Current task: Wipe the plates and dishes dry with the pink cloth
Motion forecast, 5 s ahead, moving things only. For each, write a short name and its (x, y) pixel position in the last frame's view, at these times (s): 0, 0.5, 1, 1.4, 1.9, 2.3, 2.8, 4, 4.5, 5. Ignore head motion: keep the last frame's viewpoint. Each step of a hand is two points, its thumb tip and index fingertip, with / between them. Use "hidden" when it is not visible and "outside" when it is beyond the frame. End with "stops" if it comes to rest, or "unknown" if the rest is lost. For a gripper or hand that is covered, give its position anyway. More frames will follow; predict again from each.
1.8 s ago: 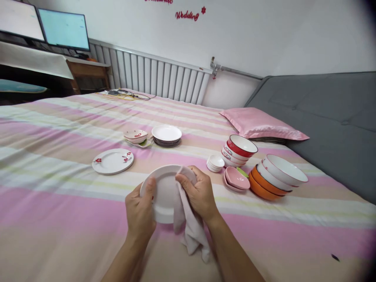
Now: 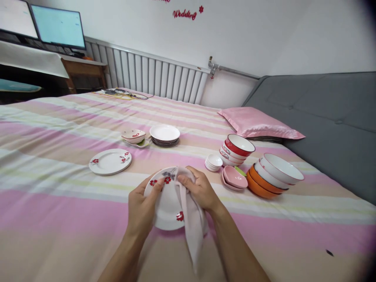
pink cloth: (193, 219) (164, 232) (196, 209) (190, 216) (178, 219) (172, 214) stops
white plate with red flowers: (170, 198) (151, 185) (179, 184) (168, 195) (143, 181) (147, 180) (170, 172) (196, 149) stops
left hand: (164, 179)/(162, 176) (137, 177)/(137, 178) (151, 177)/(159, 172) (164, 180)/(164, 187) (131, 175)/(129, 177) (135, 173)/(135, 174) (148, 168)/(161, 171) (131, 169)/(144, 173) (111, 179)/(116, 180) (107, 182)/(109, 183)
right hand: (180, 175)/(179, 180) (171, 179)/(168, 178) (193, 166)/(191, 168) (180, 173)/(180, 177) (181, 169)/(178, 173) (183, 171)/(178, 165) (194, 164)/(191, 168) (188, 143)/(190, 144) (129, 157)/(135, 156) (114, 162)/(123, 158)

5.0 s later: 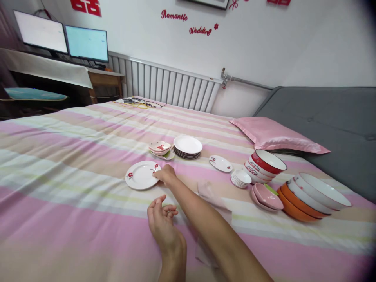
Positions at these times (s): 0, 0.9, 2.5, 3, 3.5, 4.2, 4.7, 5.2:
pink cloth: (214, 205) (214, 205) (227, 231) (226, 225) (242, 229) (214, 211) (243, 231) (224, 229)
white plate with red flowers: (143, 174) (190, 199) hidden hidden (226, 230) hidden hidden (208, 209)
left hand: (161, 199)/(160, 200) (171, 193)/(178, 181) unknown
right hand: (150, 174)/(156, 169) (227, 187)/(224, 187) (225, 220)/(214, 207) (210, 237)/(202, 199) (215, 202)/(216, 177) (201, 243)/(193, 203) (226, 201)/(217, 180) (226, 191)/(219, 193)

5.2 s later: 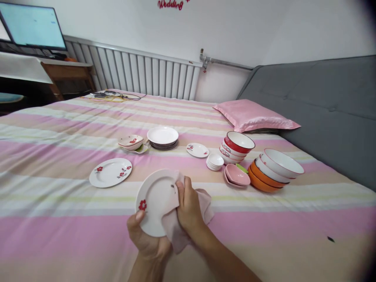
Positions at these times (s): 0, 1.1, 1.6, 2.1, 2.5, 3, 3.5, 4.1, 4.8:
pink cloth: (179, 218) (199, 211) (182, 213) (187, 204) (200, 205) (185, 208) (188, 204) (193, 203) (193, 206)
white plate with red flowers: (159, 202) (184, 219) (165, 203) (171, 189) (187, 214) (167, 204) (171, 191) (181, 212) (175, 191)
left hand: (141, 209)/(143, 185) (176, 191)/(177, 200) (146, 191)/(153, 198) (142, 192)/(155, 188) (181, 193)/(183, 194) (156, 188)/(156, 190) unknown
right hand: (180, 182)/(177, 184) (183, 190)/(190, 194) (184, 181)/(183, 190) (189, 178)/(187, 180) (190, 189)/(192, 192) (182, 181)/(182, 185) (188, 178)/(187, 176) (184, 185)/(185, 186) (190, 175)/(188, 174)

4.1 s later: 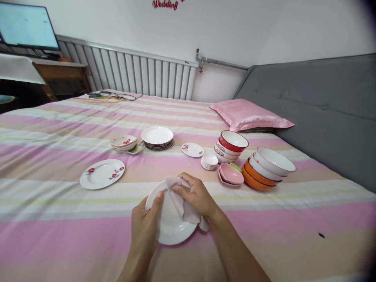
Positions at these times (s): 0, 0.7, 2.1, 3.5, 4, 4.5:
pink cloth: (183, 204) (183, 207) (163, 221) (192, 189) (148, 207) (150, 214)
white plate with red flowers: (171, 214) (165, 192) (144, 201) (134, 201) hidden hidden
left hand: (164, 191)/(164, 194) (142, 189)/(152, 184) (123, 196)/(128, 193) (96, 201)/(122, 183) unknown
right hand: (174, 186)/(175, 187) (180, 175)/(180, 175) (163, 192)/(161, 190) (211, 161)/(196, 158) (149, 223)/(134, 210) (149, 210)/(139, 194)

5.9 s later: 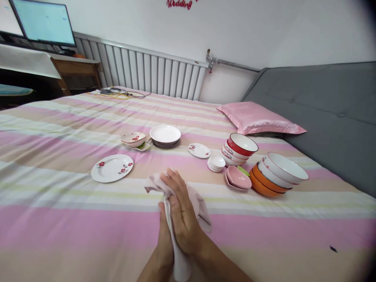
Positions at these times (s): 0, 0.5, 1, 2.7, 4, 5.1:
pink cloth: (176, 215) (185, 215) (191, 215) (197, 226) (161, 239) (158, 212)
white plate with red flowers: (168, 219) (199, 215) (174, 206) (186, 216) (139, 193) hidden
left hand: (160, 205)/(169, 190) (207, 256)/(196, 190) (164, 218)/(176, 183) (181, 222)/(198, 217) (103, 199)/(126, 176) (152, 212)/(140, 195)

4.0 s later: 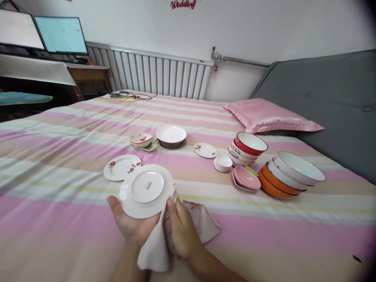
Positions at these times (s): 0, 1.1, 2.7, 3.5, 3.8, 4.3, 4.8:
pink cloth: (167, 235) (164, 208) (197, 186) (183, 195) (182, 208) (180, 193) (185, 196)
white plate with red flowers: (147, 191) hidden (182, 203) (181, 214) (186, 223) (174, 208) (170, 192)
left hand: (115, 195)/(135, 175) (159, 209)/(148, 193) unknown
right hand: (169, 200)/(162, 194) (167, 221)/(148, 214) (199, 172)/(192, 180) (189, 181)/(189, 192) (181, 189)/(185, 201) (186, 181)/(185, 188) (193, 191)/(192, 182)

